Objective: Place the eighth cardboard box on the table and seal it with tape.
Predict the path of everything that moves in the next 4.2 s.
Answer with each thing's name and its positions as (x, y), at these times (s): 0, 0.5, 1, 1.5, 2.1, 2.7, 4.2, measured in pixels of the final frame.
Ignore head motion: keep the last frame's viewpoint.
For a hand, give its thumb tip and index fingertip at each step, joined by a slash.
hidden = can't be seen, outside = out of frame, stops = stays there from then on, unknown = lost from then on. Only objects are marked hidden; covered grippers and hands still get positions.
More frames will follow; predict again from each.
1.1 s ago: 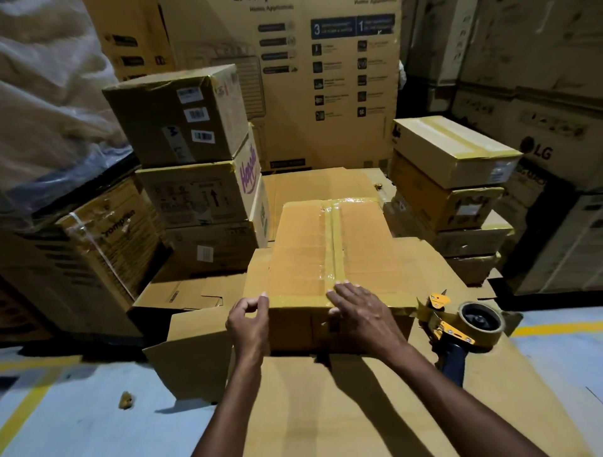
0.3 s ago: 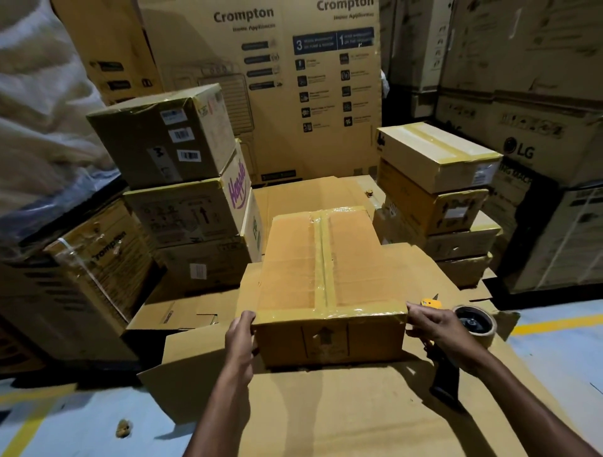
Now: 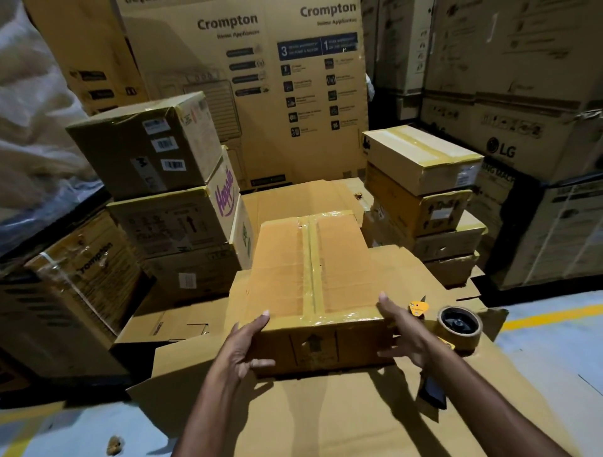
brown cardboard box sealed with yellow tape: (317, 291) (325, 282) (342, 287) (414, 153) (513, 80) (522, 51) (448, 112)
left hand: (268, 313)/(257, 322) (282, 316)/(266, 319) (297, 338)/(277, 341) (384, 186)/(353, 185) (502, 97)/(462, 103) (511, 65)/(478, 72) (431, 99)/(412, 120)
right hand: (378, 294)/(380, 306) (394, 289)/(401, 294) (425, 294)/(420, 292) (509, 162)/(490, 165) (602, 84)/(568, 93) (598, 52)/(570, 61) (499, 88)/(486, 107)

